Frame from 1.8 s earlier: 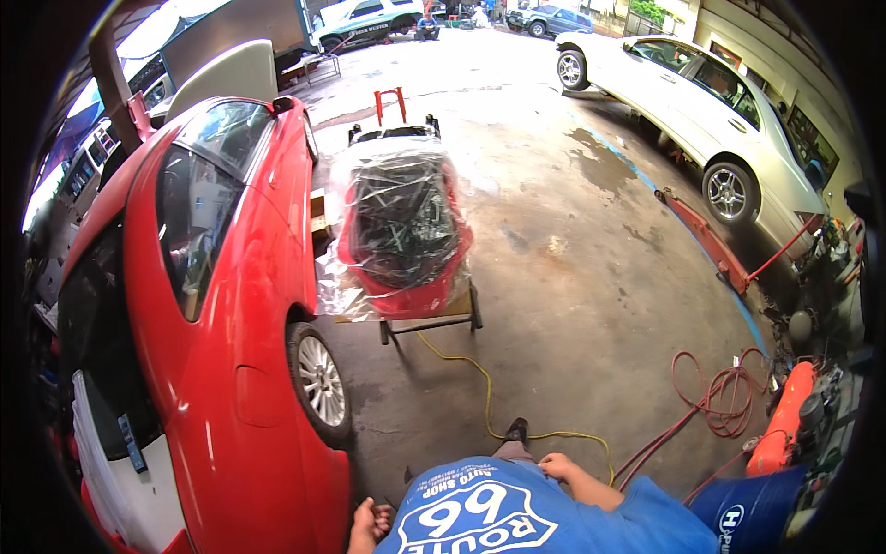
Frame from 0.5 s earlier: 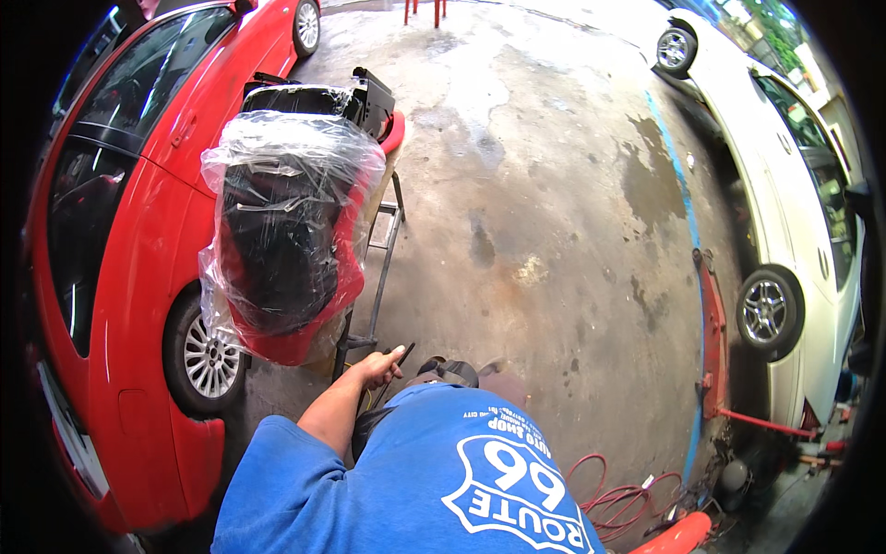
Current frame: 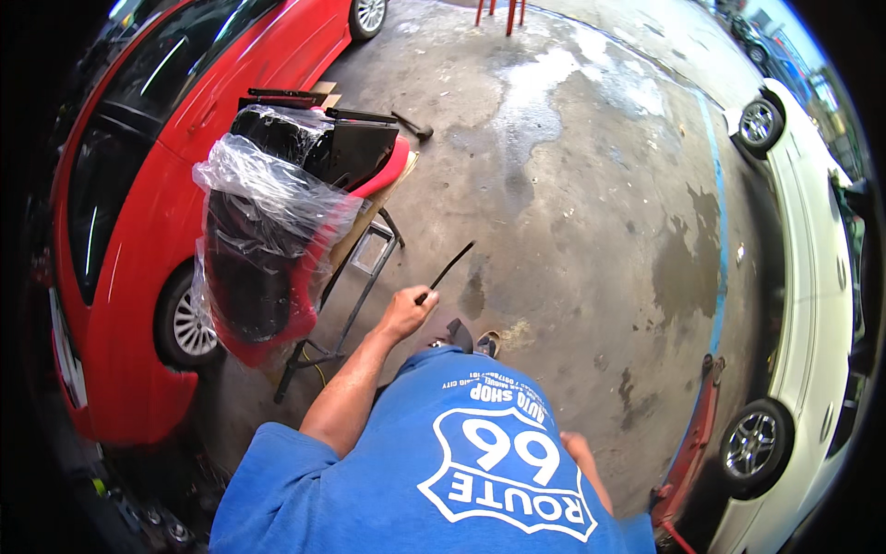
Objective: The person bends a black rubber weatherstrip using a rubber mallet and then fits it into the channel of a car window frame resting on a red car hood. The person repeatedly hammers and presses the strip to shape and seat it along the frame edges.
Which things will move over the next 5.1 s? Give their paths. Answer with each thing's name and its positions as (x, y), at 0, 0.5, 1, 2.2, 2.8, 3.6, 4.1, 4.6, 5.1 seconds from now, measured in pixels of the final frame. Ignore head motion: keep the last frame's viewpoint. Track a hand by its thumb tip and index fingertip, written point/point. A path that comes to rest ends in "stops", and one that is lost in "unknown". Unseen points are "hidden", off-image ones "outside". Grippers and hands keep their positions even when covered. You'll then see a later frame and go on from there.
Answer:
black U-shaped rod: (440, 276) (585, 93) (606, 65) outside (336, 22) (376, 117) (402, 143) (405, 148) (412, 143)
black rubber mallet: (414, 127) (414, 127) (414, 127) (414, 127) (414, 127) (414, 127) (418, 135) (426, 111) (430, 97)
left hand: (436, 295)/(431, 301) (561, 78)/(574, 107) outside/(556, 10) (491, 44)/(498, 43) (453, 21)/(454, 24) (410, 100)/(412, 101) (406, 132)/(417, 131) (417, 109)/(420, 112) (424, 98)/(430, 97)
right hand: (558, 434)/(557, 434) (615, 178)/(618, 187) (661, 75)/(652, 80) outside (343, 26)/(338, 24) (387, 121)/(381, 121) (412, 151)/(406, 152) (421, 150)/(414, 156) (423, 143)/(418, 147)

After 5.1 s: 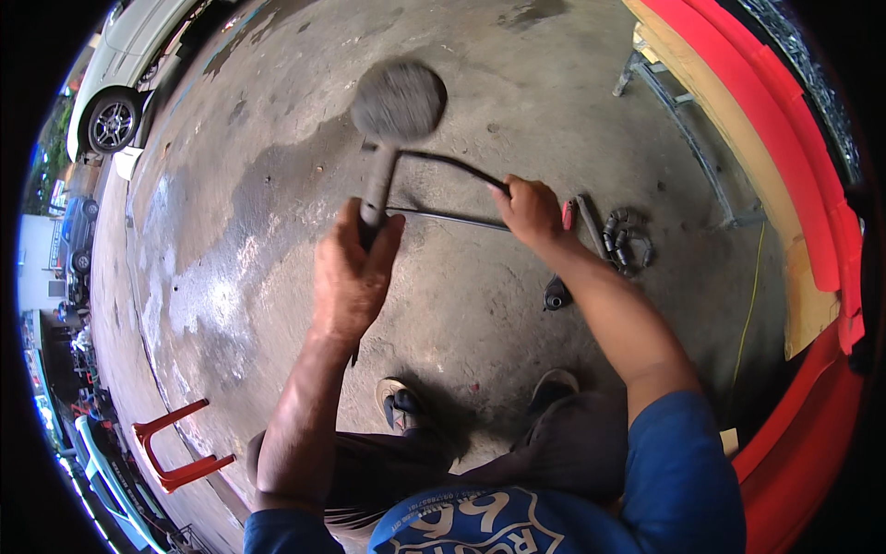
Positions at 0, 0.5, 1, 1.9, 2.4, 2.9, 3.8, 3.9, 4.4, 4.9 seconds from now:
black U-shaped rod: (515, 216) (489, 216) (539, 243) (713, 212) (746, 135) (757, 95) (713, 91) (717, 85) (639, 179) (556, 223)
black rubber mallet: (381, 173) (340, 185) (318, 226) (505, 298) (505, 298) (505, 298) (505, 298) (505, 298) (505, 298) (513, 303)
left hand: (402, 213)/(378, 226) (354, 225)/(338, 245) (340, 236)/(344, 262) outside outside outside outside outside (376, 102)/(388, 121) (503, 311)/(486, 306)
right hand: (492, 190)/(508, 193) (468, 190)/(486, 193) (522, 137)/(539, 171) unknown

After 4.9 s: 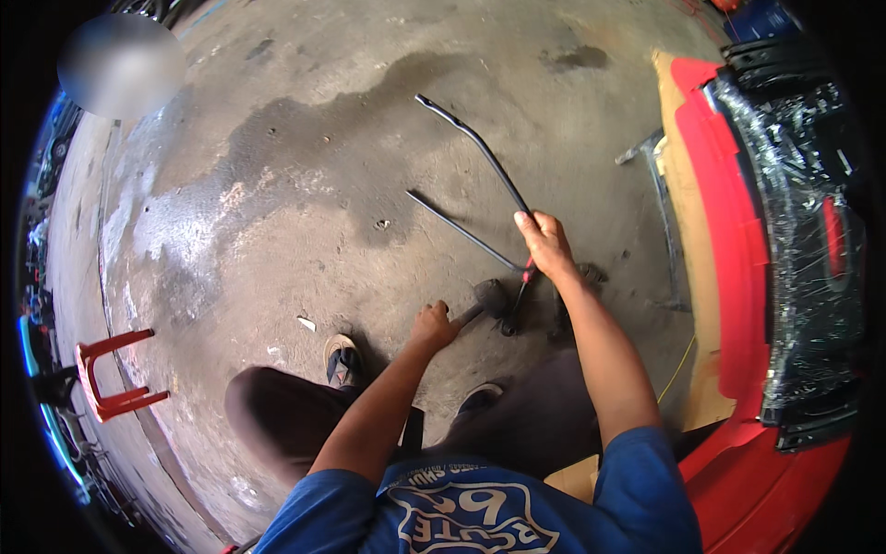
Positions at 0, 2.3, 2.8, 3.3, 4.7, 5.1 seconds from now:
black U-shaped rod: (529, 267) (504, 227) (502, 234) (499, 236) (466, 212) (496, 223)
black rubber mallet: (468, 316) (66, 290) (263, 82) (230, 54) (435, 295) (430, 305)
right hand: (517, 213)/(528, 232) (500, 206)/(508, 213) (495, 196)/(504, 203) (495, 206)/(503, 215) (568, 140)/(559, 179) (609, 168)/(586, 202)

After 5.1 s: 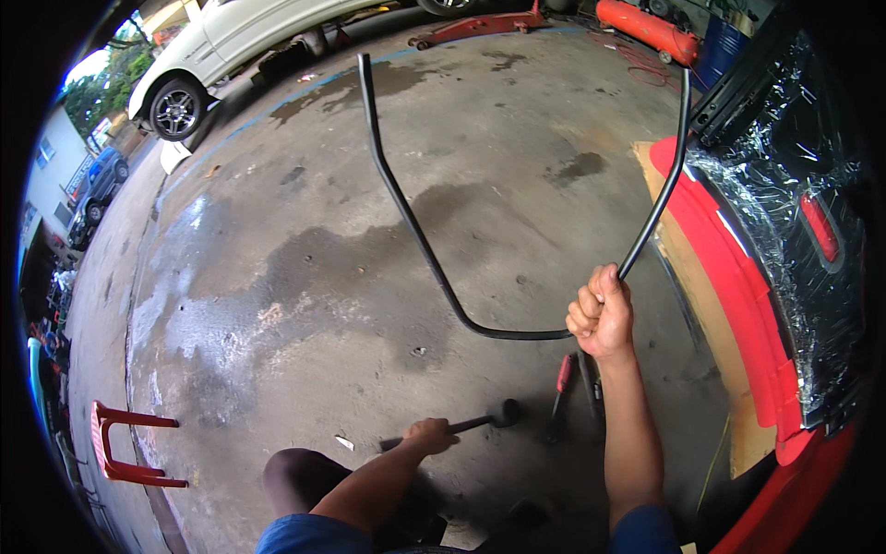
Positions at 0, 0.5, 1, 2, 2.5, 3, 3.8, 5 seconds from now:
black U-shaped rod: (526, 335) (632, 380) (708, 341) (721, 334) (742, 338) (734, 333) (731, 336) (764, 332)
black rubber mallet: (468, 425) (477, 396) stops
left hand: (459, 439)/(445, 431) (561, 225)/(596, 260) (683, 181)/(681, 224) (723, 193)/(723, 235) (727, 184)/(729, 228) (714, 176)/(718, 213) (730, 185)/(732, 228) (708, 144)/(706, 189)
right hand: (615, 265)/(601, 301) (730, 379)/(697, 404) (790, 356)/(760, 375) (823, 386)/(783, 373) (846, 391)/(805, 350) unknown

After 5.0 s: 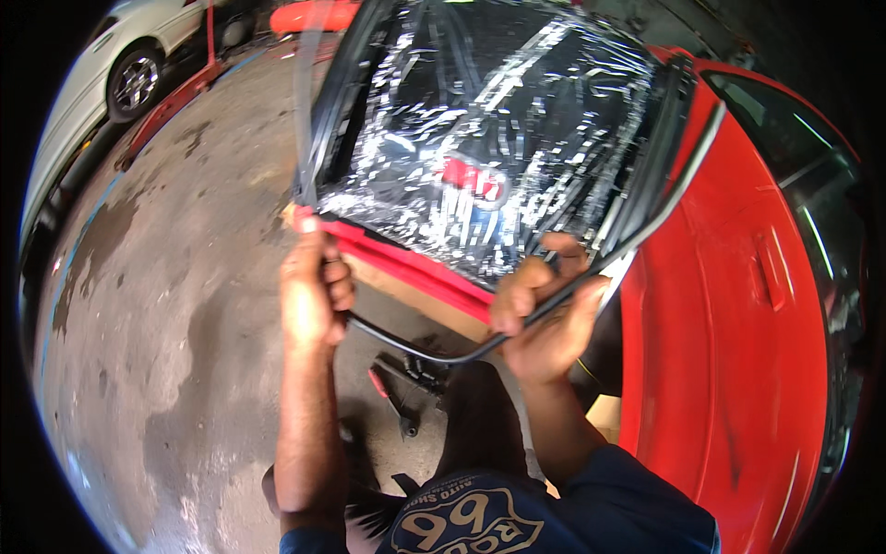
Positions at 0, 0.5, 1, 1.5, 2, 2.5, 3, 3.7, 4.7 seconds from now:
black U-shaped rod: (413, 349) (331, 291) (356, 407) (392, 413) (360, 404) (365, 404) (364, 408) (362, 412) (379, 389)
black rubber mallet: hidden hidden (318, 458) (318, 458) (350, 495) (242, 442) (164, 509) (214, 503) (295, 451)
left hand: (307, 217)/(324, 255) (247, 270)/(282, 267) (280, 514)/(275, 505) (329, 467)/(307, 454) (374, 496)/(378, 501) (282, 469)/(262, 463) (174, 482)/(197, 468) (240, 512)/(248, 515) (307, 457)/(306, 470)
right hand: (613, 283)/(546, 242) (371, 296)/(357, 316) (300, 345)/(318, 362) (354, 359)/(366, 376) (321, 383)/(342, 384) (343, 401)/(355, 395) (344, 398)/(355, 399) (333, 388)/(347, 392) (356, 373)/(370, 371)

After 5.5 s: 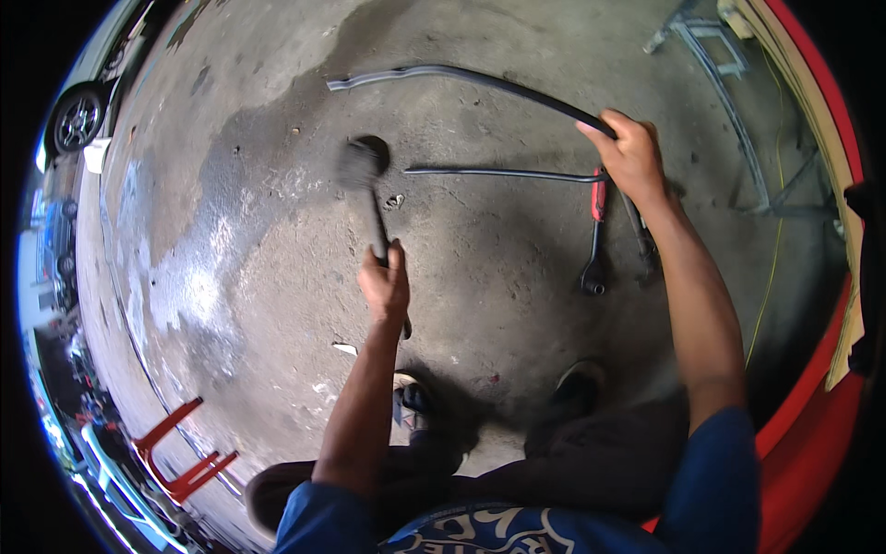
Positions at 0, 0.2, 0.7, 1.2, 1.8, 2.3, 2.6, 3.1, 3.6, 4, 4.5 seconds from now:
black U-shaped rod: (609, 173) (605, 193) (604, 236) (596, 254) (526, 239) (608, 230) (610, 212) (612, 208) (608, 200) (608, 204) (612, 223)
black rubber mallet: (377, 222) (339, 244) (420, 302) (417, 308) (417, 338) (419, 316) (417, 296) (203, 266) (365, 221) (379, 202) (431, 286)
left hand: (400, 236)/(394, 250) (364, 261)/(366, 276) (443, 312)/(446, 327) (429, 304)/(404, 305) (504, 212)/(510, 220) (443, 321)/(413, 328) (440, 299)/(437, 307) (355, 195)/(341, 192) (403, 240)/(398, 243) (411, 197)/(397, 197) (463, 296)/(468, 311)
right hand: (580, 123)/(611, 136) (585, 127)/(607, 147) (614, 161)/(612, 179) (609, 175)/(614, 199) (541, 234)/(519, 237) (597, 167)/(610, 188) (603, 161)/(618, 173) (608, 152)/(621, 168) (601, 147)/(614, 157) (602, 144)/(615, 155) (621, 152)/(636, 181)

